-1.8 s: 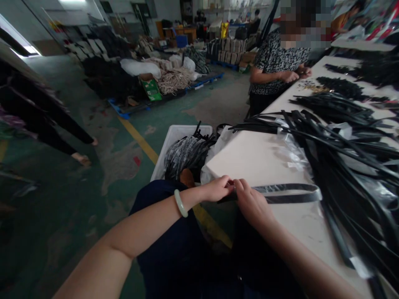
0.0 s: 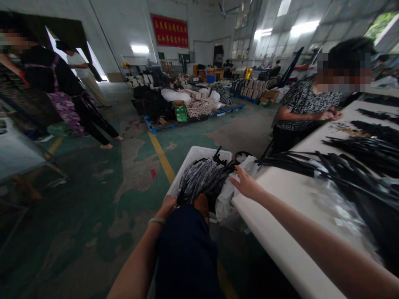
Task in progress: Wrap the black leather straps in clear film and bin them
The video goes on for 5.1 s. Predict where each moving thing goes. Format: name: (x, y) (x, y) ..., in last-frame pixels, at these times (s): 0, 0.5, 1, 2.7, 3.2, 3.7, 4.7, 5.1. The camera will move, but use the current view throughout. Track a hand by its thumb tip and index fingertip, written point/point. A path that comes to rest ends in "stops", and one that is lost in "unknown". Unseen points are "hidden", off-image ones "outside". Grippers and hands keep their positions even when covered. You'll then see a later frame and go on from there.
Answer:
clear plastic film sleeve: hidden hidden (370, 212) hidden (255, 260) (282, 252) (278, 268) (271, 269)
right hand: (234, 178)/(237, 168) outside outside (360, 240)/(352, 231) (330, 274)/(320, 266) (368, 284)/(370, 264) outside outside

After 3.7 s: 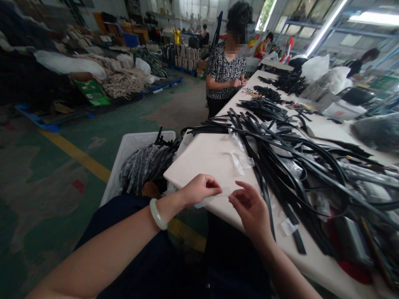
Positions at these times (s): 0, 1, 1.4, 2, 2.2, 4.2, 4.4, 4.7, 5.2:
black leather strap: (262, 181) (262, 178) (260, 171) (252, 170) (247, 168) (263, 176) (263, 180) (263, 183) (251, 191)
clear plastic film sleeve: (201, 203) (196, 217) (190, 221) (201, 220) (197, 223) (246, 184) (250, 186) (253, 187) (254, 190)
left hand: (225, 193)/(221, 193) (220, 199)/(222, 192) (217, 201)/(219, 192) (218, 212)/(220, 195) (217, 213)/(218, 194) (201, 202)/(204, 192) (193, 191)/(186, 197) (193, 214)/(181, 215) (202, 197)/(201, 216)
right hand: (232, 198)/(237, 184) (248, 194)/(249, 192) (243, 188)/(244, 185) (232, 188)/(226, 188) (226, 192)/(217, 187) unknown

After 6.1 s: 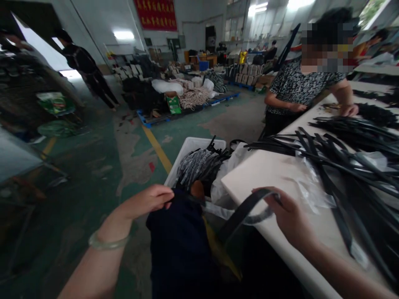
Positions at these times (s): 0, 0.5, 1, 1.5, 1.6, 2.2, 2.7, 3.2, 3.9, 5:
black leather strap: (252, 208) (178, 170) hidden hidden hidden hidden hidden hidden hidden hidden
clear plastic film sleeve: (249, 218) (178, 170) hidden hidden hidden hidden hidden hidden hidden hidden
clear plastic film sleeve: hidden hidden hidden (326, 190) (326, 190) (277, 270) (248, 220) (247, 226) (263, 231) (247, 231)
left hand: (174, 197)/(168, 210) (142, 215)/(142, 228) unknown
right hand: (265, 197)/(257, 194) (201, 146)/(197, 150) (297, 230)/(310, 210) (321, 213)/(323, 202) (326, 206)/(318, 204) (352, 250)/(349, 243) (338, 251)/(333, 250) (315, 235)/(319, 245) (303, 242)/(309, 251) (352, 236)/(323, 232)

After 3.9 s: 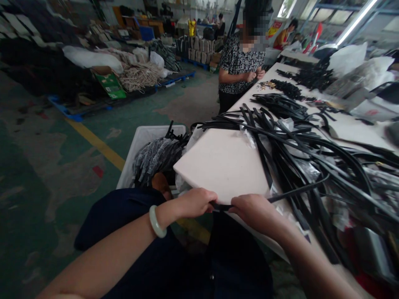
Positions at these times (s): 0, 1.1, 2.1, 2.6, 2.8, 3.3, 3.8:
black leather strap: (315, 184) (294, 184) (252, 182) (285, 181) (259, 188) (260, 199) (257, 199)
clear plastic film sleeve: (211, 208) (195, 214) (208, 212) (274, 181) (251, 185) (261, 197) (259, 197)
left hand: (208, 207)/(210, 209) (210, 211)/(209, 207) (225, 209)/(225, 190) (199, 208)/(193, 211) (195, 206)/(188, 208) (199, 211)/(195, 214) (204, 210)/(203, 211)
right hand: (238, 207)/(243, 211) (267, 189)/(251, 193) (223, 197)/(214, 194) unknown

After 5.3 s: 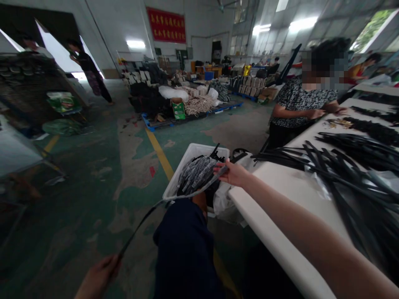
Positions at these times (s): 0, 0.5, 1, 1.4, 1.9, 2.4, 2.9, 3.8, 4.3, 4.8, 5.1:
black leather strap: hidden hidden hidden outside (391, 240) (386, 242) (395, 230) (372, 219) (368, 224) (371, 226) (367, 224)
clear plastic film sleeve: hidden hidden (368, 263) (381, 260) (226, 232) (286, 238) (282, 249) (274, 250) (274, 253) (256, 249) (278, 244)
right hand: (229, 158)/(219, 164) (289, 216)/(294, 199) (377, 276)/(361, 264) (366, 285)/(353, 265) (360, 261)/(371, 263) (359, 256)/(352, 254) (345, 247)/(343, 245) (311, 241)/(308, 240) (309, 244)/(293, 232) (312, 240)/(296, 228) (304, 241)/(291, 226)

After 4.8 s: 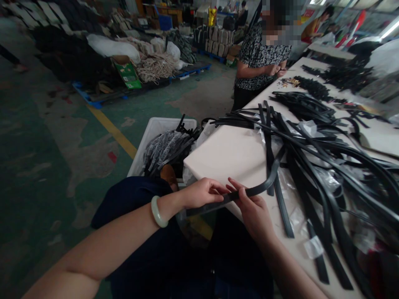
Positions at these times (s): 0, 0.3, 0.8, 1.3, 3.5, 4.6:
black leather strap: (274, 170) (271, 169) (274, 184) (304, 204) (329, 236) (264, 213)
clear plastic film sleeve: (193, 213) (212, 203) (214, 204) (216, 208) (316, 225) (259, 211)
left hand: (227, 203)/(231, 197) (228, 199)/(228, 189) (226, 203)/(225, 191) (227, 206)/(228, 194) (253, 245)/(257, 226) (232, 229)/(247, 224)
right hand: (240, 191)/(231, 184) (231, 195)/(225, 184) (251, 190)/(240, 179) (255, 194)/(240, 182) unknown

